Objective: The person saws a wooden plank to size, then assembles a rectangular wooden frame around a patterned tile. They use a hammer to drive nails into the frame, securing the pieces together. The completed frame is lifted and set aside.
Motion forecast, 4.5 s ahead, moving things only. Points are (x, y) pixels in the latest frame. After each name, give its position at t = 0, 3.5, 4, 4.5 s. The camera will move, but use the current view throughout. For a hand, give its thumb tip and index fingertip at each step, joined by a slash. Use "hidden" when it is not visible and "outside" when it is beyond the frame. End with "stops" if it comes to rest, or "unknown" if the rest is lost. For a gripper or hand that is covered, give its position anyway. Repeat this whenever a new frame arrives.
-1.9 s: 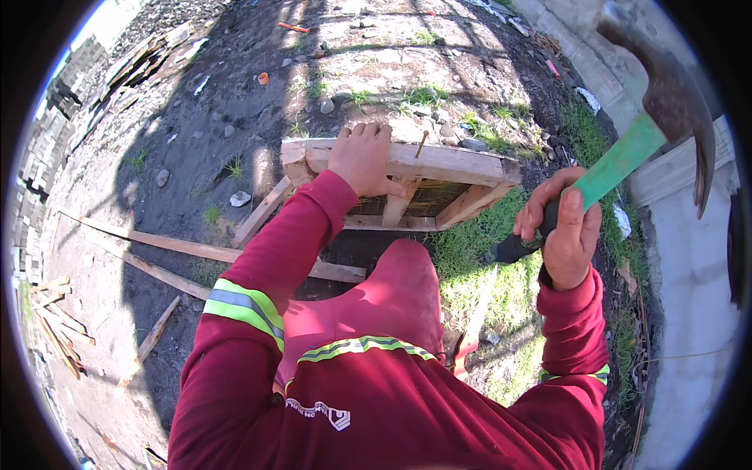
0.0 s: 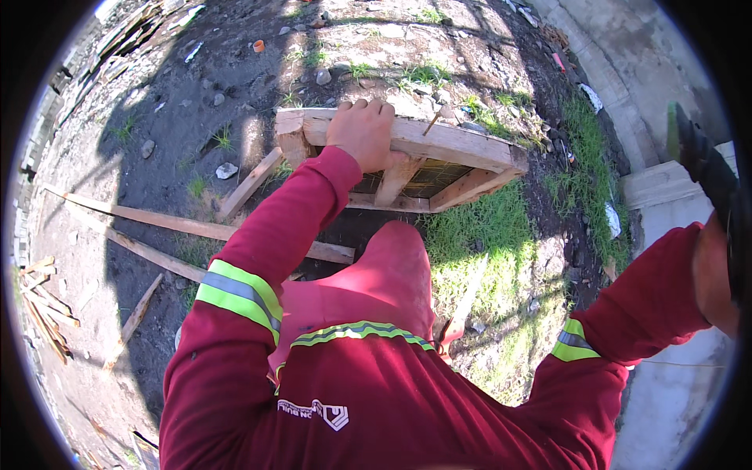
claw hammer with green and black handle: (684, 136) (490, 172) (502, 164) (679, 143)
right hand: (710, 213)/(691, 198) (483, 214)/(489, 217) (505, 175)/(507, 183) unknown

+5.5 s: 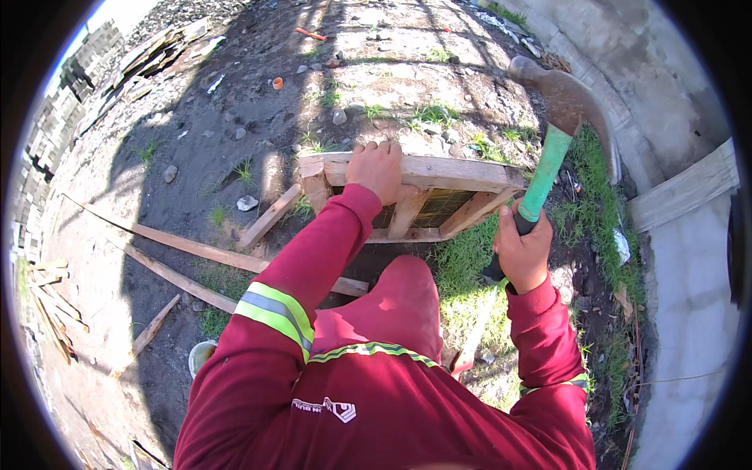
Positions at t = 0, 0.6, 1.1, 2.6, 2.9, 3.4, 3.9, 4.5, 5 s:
claw hammer with green and black handle: (544, 176) (473, 284) hidden hidden hidden (436, 351) hidden hidden hidden
wooden frame with patterned panel: (411, 195) (420, 183) (422, 191) (408, 248) (405, 226) (372, 134) stops
left hand: (411, 189)/(390, 157) (417, 187)/(396, 149) (426, 204)/(409, 160) (307, 277)/(324, 278) (284, 268)/(310, 262) (240, 185)/(234, 185) (226, 352)/(224, 357) (276, 421)/(279, 433) (278, 396)/(281, 402)
right hand: (504, 213)/(508, 214) (464, 309)/(469, 307) (493, 278)/(488, 285) (524, 244)/(506, 239) (568, 277)/(546, 244) (514, 255)/(511, 254) (420, 360)/(430, 350) (384, 305)/(383, 292) (365, 262)/(357, 251)

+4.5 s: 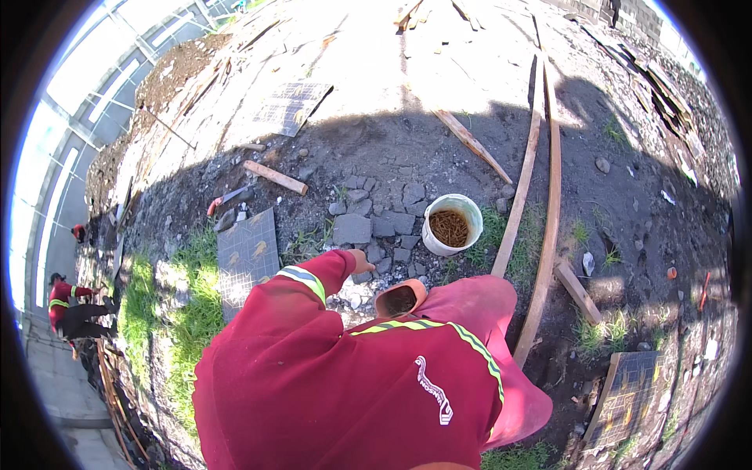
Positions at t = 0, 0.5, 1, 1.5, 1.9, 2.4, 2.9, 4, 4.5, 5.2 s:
claw hammer with green and black handle: hidden hidden hidden (612, 281) (399, 228) (367, 272) (374, 260) (378, 253) (390, 257) (516, 239)
dark plywood sheet with crocodile pattern: (248, 258) (248, 258) (248, 258) (248, 258) (248, 258) (248, 258) (251, 261) (254, 255) (245, 244) (230, 132)
left hand: (375, 269)/(358, 266) (405, 280)/(395, 278) (325, 310)/(327, 315) (338, 293)/(332, 302) (342, 308)/(336, 318) (308, 323)/(290, 320) (296, 309)/(278, 308) (285, 299)/(279, 302) (246, 297)/(242, 300) (175, 191)/(178, 190)
right hand: (476, 396)/(487, 394) (524, 384)/(534, 376) (569, 384)/(576, 374) (635, 321)/(640, 304) (490, 247)/(481, 229) (405, 284)/(408, 280) (415, 278)/(416, 269) (403, 279)/(404, 275) (400, 289)/(402, 289) (520, 313)/(532, 291)

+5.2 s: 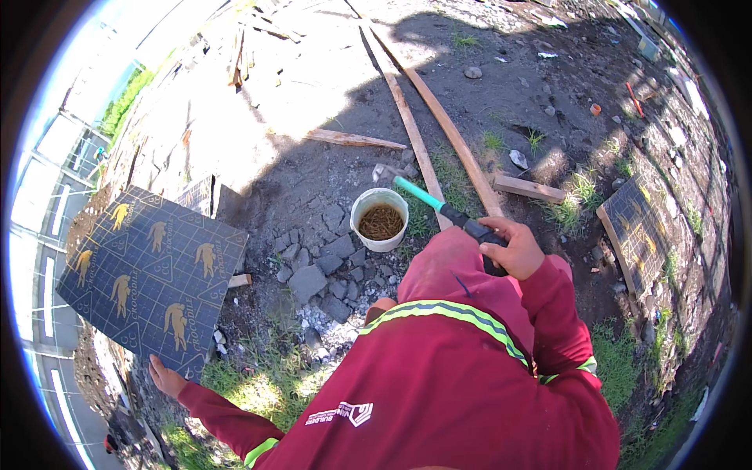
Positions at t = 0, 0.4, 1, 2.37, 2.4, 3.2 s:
claw hammer with green and black handle: (424, 197) (626, 294) (568, 364) stops
dark plywood sheet with crocodile pattern: (155, 277) (313, 92) (533, 175) (531, 211) stops
long wooden plank: (411, 129) (411, 129) (411, 129) (469, 220) (469, 220) (447, 194)
left hand: (149, 355)/(152, 352) (221, 174)/(234, 163) (476, 164)/(482, 167) (505, 301)/(518, 298) (505, 302)/(517, 298) (487, 310)/(503, 308)
right hand: (481, 250)/(478, 224) (611, 329)/(624, 320) (541, 394)/(554, 391) (530, 334)/(536, 335) (532, 328)/(537, 329) (548, 250)/(543, 252)

